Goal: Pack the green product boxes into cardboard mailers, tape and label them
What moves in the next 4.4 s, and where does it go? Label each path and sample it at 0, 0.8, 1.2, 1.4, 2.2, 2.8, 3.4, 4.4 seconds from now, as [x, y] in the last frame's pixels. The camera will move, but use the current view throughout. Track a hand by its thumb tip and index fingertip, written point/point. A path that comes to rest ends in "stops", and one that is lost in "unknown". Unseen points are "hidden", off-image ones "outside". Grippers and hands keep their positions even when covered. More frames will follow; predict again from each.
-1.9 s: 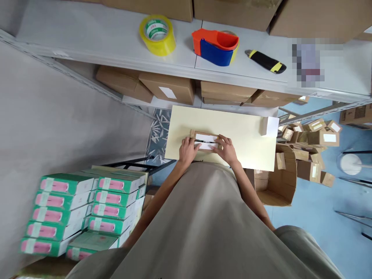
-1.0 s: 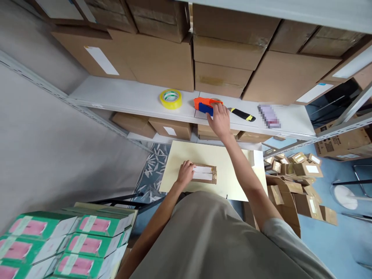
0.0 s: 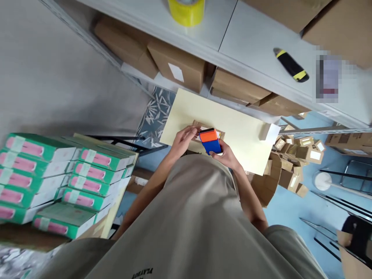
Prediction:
small brown cardboard mailer box: [203, 133] [203, 133] [203, 133] [203, 133] [207, 134] [209, 135] [208, 135] [212, 133]
orange and blue tape dispenser: [210, 142] [211, 148] [214, 138] [212, 137] [215, 138] [235, 147] [239, 144] [240, 146]
left hand: [197, 129]/[200, 130] [189, 131]/[187, 136] [186, 126]/[184, 131] [187, 126]/[186, 131] [197, 121]/[198, 120] [198, 122]/[197, 120] [194, 127]/[189, 124] [193, 142]/[192, 137]
right hand: [208, 151]/[209, 145] [211, 151]/[221, 154] [210, 140]/[220, 143] [208, 137]/[218, 140] [211, 139]/[219, 145] [230, 148]/[236, 151] [235, 144]/[236, 143] [223, 150]/[225, 142]

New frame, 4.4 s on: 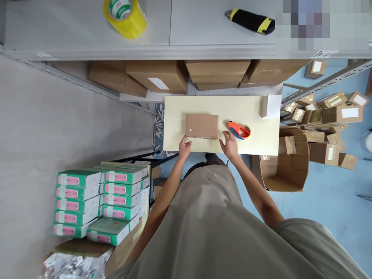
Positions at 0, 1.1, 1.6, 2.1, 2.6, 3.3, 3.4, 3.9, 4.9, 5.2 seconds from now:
small brown cardboard mailer box: [202, 126] [202, 126] [202, 126] [202, 126] [200, 120] [204, 115] [205, 115] [201, 120] [203, 119] [195, 121]
orange and blue tape dispenser: [239, 130] [238, 177] [249, 162] [244, 137] [242, 133] [244, 117] [235, 110] [212, 132] [237, 125] [218, 124]
left hand: [191, 141]/[190, 135] [227, 175]/[225, 174] [207, 164]/[207, 164] [203, 136]/[201, 138] [204, 128]/[194, 129] [207, 126]/[196, 124] [207, 126]/[196, 124] [198, 120]/[189, 112] [209, 116]/[199, 109] [207, 125]/[203, 116]
right hand: [222, 139]/[223, 131] [243, 182]/[240, 174] [250, 167]/[253, 159] [243, 141]/[247, 137] [241, 138]/[244, 136] [244, 123]/[244, 121] [234, 114]/[234, 113] [216, 133]/[210, 133] [237, 128]/[238, 125] [222, 125]/[218, 124]

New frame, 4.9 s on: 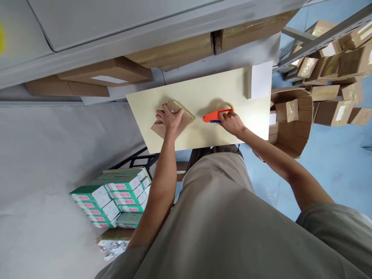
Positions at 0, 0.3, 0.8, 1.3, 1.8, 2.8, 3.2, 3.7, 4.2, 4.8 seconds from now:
small brown cardboard mailer box: [174, 121] [165, 126] [163, 128] [163, 130] [140, 158] [167, 128] [166, 128] [171, 130] [196, 127] [200, 122]
orange and blue tape dispenser: [218, 115] [195, 119] [216, 112] [196, 104] [154, 83] outside stops
left hand: [182, 112]/[169, 105] [183, 123]/[176, 112] [181, 132]/[182, 124] [183, 134]/[184, 126] [132, 114]/[125, 104] [179, 144]/[176, 135] [177, 142]/[176, 133] [153, 112]/[156, 120] [187, 133]/[185, 136] [190, 134]/[186, 128]
right hand: [219, 120]/[220, 114] [201, 120]/[196, 117] [215, 116]/[214, 110] [192, 112]/[194, 111] [158, 107]/[163, 86] [191, 128]/[191, 125] [180, 121]/[181, 126] [189, 124]/[183, 126] [211, 125]/[217, 121] [212, 132]/[215, 126]

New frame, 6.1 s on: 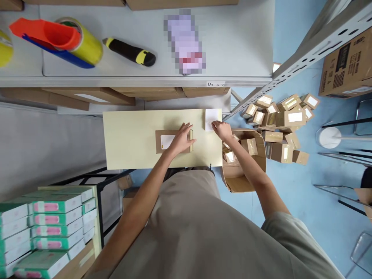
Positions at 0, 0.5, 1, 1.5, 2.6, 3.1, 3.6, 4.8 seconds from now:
white shipping label: [213, 119] [214, 103] [220, 99] [215, 119] [97, 171] [107, 171] [122, 171] [155, 161]
left hand: [195, 139]/[194, 125] [208, 130]/[209, 116] [209, 131]/[209, 117] [208, 124]/[209, 123] [105, 177]/[113, 177] [102, 148]/[103, 150] [88, 145]/[97, 144] [154, 153]/[156, 155]
right hand: [213, 125]/[212, 125] [218, 92]/[219, 97] [231, 86]/[227, 93] [230, 121]/[227, 121] [87, 183]/[105, 180] [104, 175]/[122, 175] [121, 170]/[133, 171] [162, 173]/[162, 176]

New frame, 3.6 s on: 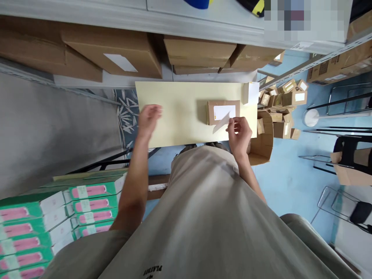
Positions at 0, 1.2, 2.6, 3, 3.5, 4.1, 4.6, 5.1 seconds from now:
small brown cardboard mailer box: [223, 112] [223, 112] [223, 112] [223, 112] [219, 113] [217, 113] [219, 113] [213, 114]
white shipping label: [221, 122] [222, 124] [221, 112] [221, 112] [222, 112] [221, 112] [223, 112] [219, 114]
left hand: [162, 105]/[160, 108] [216, 118]/[212, 122] [213, 111]/[212, 112] [212, 111]/[211, 111] [211, 111]/[211, 112] [208, 112]/[209, 113] [206, 116]/[208, 115] [204, 121]/[202, 119]
right hand: [231, 118]/[229, 123] [237, 131]/[236, 134] [232, 112]/[230, 113] [232, 109]/[231, 109] [208, 124]/[213, 108] [208, 121]/[209, 108] [213, 128]/[214, 116] [232, 120]/[232, 117]

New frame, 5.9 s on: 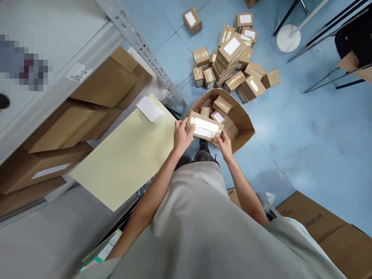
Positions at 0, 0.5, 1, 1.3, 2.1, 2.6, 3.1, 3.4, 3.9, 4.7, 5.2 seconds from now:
small brown cardboard mailer box: [204, 127] [218, 115] [218, 115] hidden hidden hidden hidden hidden hidden hidden hidden
green product box with pink picture: outside outside outside outside outside outside outside [84, 262] [74, 228] [71, 204] [52, 211]
left hand: [193, 125]/[189, 117] [193, 130]/[195, 124] [140, 173]/[139, 166] [99, 253]/[88, 252] outside outside outside outside [13, 265]/[41, 243] [33, 210]/[52, 196] [23, 213]/[32, 203]
right hand: [215, 133]/[218, 125] [218, 126]/[218, 124] [149, 156]/[154, 152] [84, 251]/[97, 234] outside outside outside [71, 258]/[80, 230] [104, 226]/[95, 206] [74, 208]/[94, 204] [69, 222]/[65, 206]

